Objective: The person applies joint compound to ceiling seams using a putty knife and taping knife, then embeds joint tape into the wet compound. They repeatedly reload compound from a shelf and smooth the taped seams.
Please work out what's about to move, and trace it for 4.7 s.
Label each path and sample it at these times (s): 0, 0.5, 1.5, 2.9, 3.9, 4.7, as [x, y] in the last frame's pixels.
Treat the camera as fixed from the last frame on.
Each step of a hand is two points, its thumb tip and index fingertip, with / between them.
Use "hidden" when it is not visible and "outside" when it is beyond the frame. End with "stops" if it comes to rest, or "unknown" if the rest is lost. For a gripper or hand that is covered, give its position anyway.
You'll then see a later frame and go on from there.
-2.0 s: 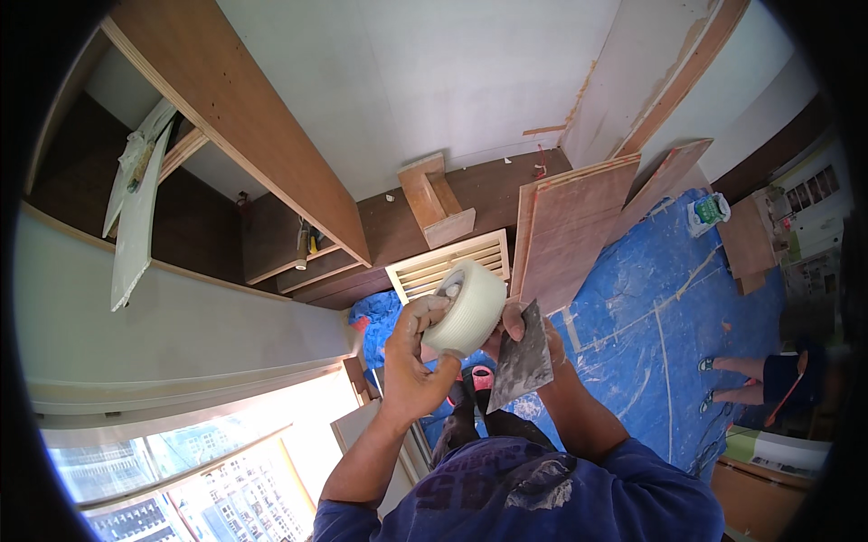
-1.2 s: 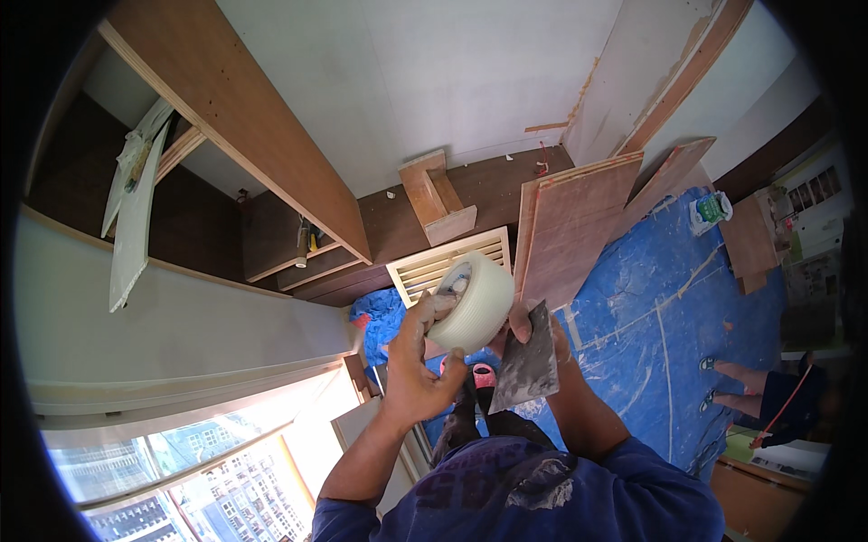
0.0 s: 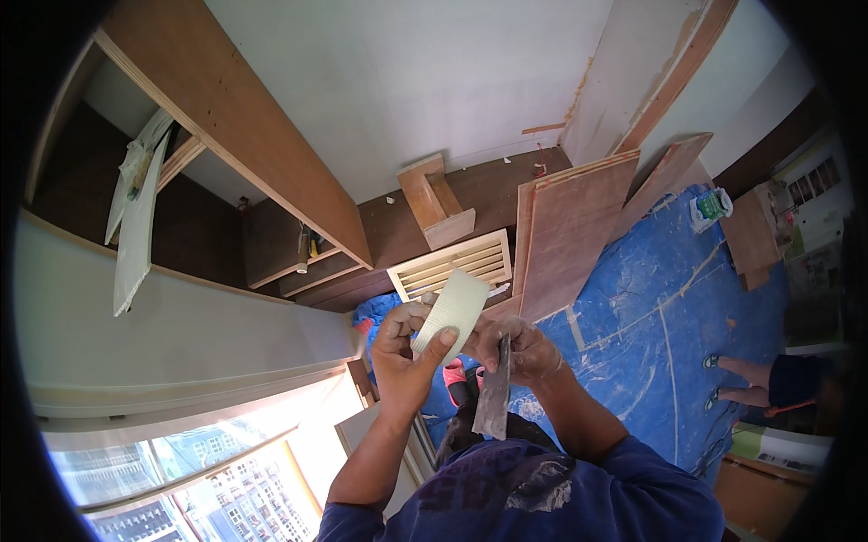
roll of white mesh joint tape: [452, 313] [463, 306] [468, 331] hidden [510, 235] hidden
wide metal taping knife: [495, 389] [502, 381] [517, 350] hidden [552, 247] hidden
left hand: [449, 331]/[433, 310] [447, 349]/[454, 315] [467, 383]/[440, 324] [479, 238]/[479, 216] [456, 192]/[465, 176] unknown
right hand: [509, 364]/[496, 369] [515, 357]/[500, 356] [531, 330]/[521, 331] [547, 242]/[524, 245] [565, 248]/[539, 246] unknown

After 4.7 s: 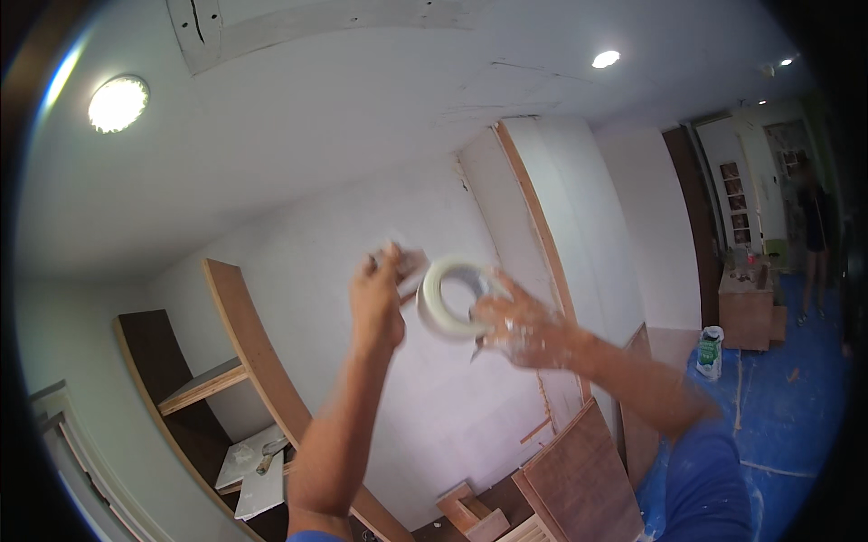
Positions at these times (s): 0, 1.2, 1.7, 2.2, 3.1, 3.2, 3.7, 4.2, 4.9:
roll of white mesh joint tape: [456, 295] hidden [430, 237] [422, 401] [418, 462] [420, 462] [441, 457] [441, 467] [216, 427]
wide metal taping knife: [481, 339] [440, 85] [456, 301] [473, 444] [448, 493] [448, 493] [456, 487] [465, 490] [620, 527]
left hand: [393, 245]/[393, 247] [204, 90]/[206, 95] [257, 349]/[228, 324] [431, 451]/[422, 426] [441, 502]/[439, 477] [442, 502]/[441, 477] [457, 502]/[458, 475] [460, 509]/[454, 473] [226, 457]/[225, 429]
right hand: [486, 341]/[487, 343] [432, 74]/[432, 58] [457, 284]/[442, 280] [470, 436]/[459, 436] [481, 495]/[465, 487] [481, 495]/[463, 487] [490, 487]/[468, 481] [499, 489]/[481, 484] [619, 518]/[621, 513]

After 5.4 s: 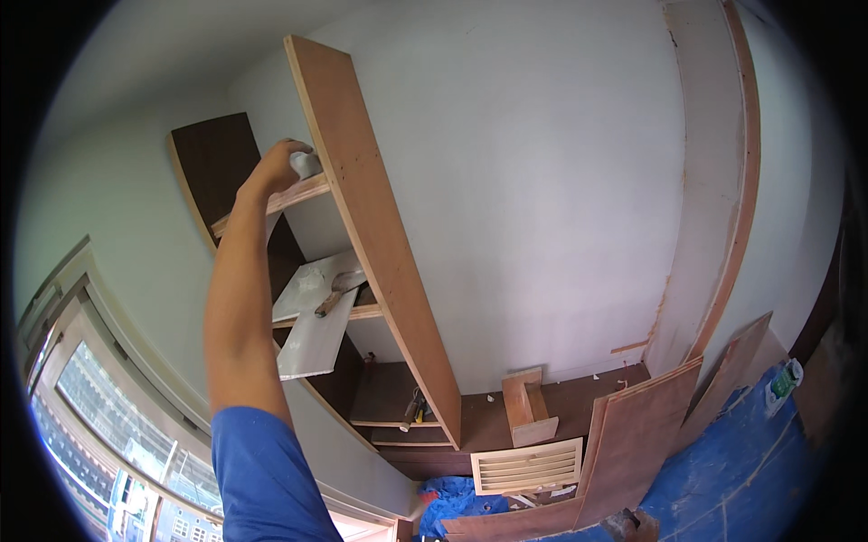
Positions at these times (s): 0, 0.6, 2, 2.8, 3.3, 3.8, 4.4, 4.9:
roll of white mesh joint tape: [304, 164] [161, 144] stops
wide metal taping knife: [624, 523] [695, 359] hidden hidden hidden hidden hidden hidden
strip of white mesh joint tape: [332, 355] [402, 281] hidden hidden hidden hidden hidden hidden
left hand: [283, 172]/[306, 147] [449, 109]/[460, 14] unknown
right hand: [622, 522]/[626, 512] [709, 326]/[701, 329] unknown

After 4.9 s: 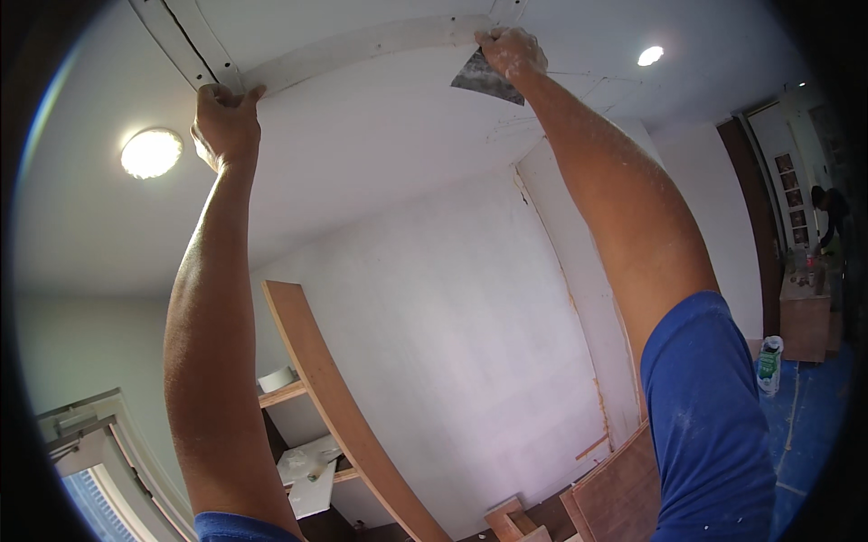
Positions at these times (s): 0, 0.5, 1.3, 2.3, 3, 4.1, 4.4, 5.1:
wide metal taping knife: [487, 76] [490, 74] [489, 71] [391, 81] [518, 52] [477, 59] [378, 70] [213, 164]
strip of white mesh joint tape: [362, 43] [358, 42] [366, 42] [355, 45] [376, 38] [343, 49] stops
left hand: [260, 90]/[229, 97] [261, 85]/[227, 98] [267, 85]/[267, 83] [318, 86]/[310, 62] [312, 86]/[309, 62] [339, 177]/[351, 139] [266, 309]/[295, 269] [198, 431]/[215, 394]
right hand: [474, 33]/[485, 36] [473, 32]/[491, 32] [474, 30]/[499, 37] [417, 82]/[426, 69] [529, 58]/[528, 65] [470, 73]/[475, 74] [358, 88]/[371, 71] [231, 189]/[229, 173]

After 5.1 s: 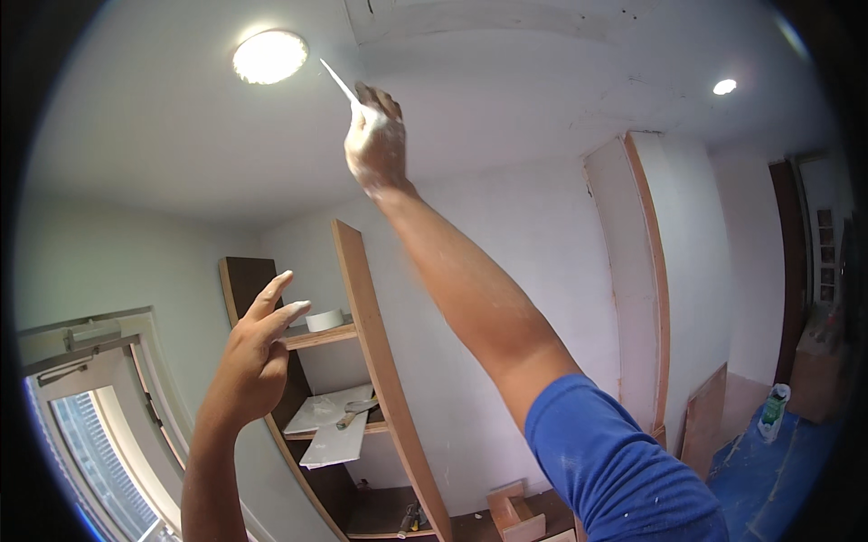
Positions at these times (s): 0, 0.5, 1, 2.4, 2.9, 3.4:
wide metal taping knife: [343, 84] hidden hidden [458, 470] [354, 404] [333, 400]
left hand: [273, 350]/[303, 312] [300, 540]/[303, 533] [402, 474]/[403, 472] [309, 512]/[308, 510] [216, 449]/[187, 434] [219, 443]/[192, 432]
right hand: [359, 111]/[358, 96] outside outside [473, 468]/[471, 471] [364, 406]/[360, 400] [345, 397]/[337, 396]

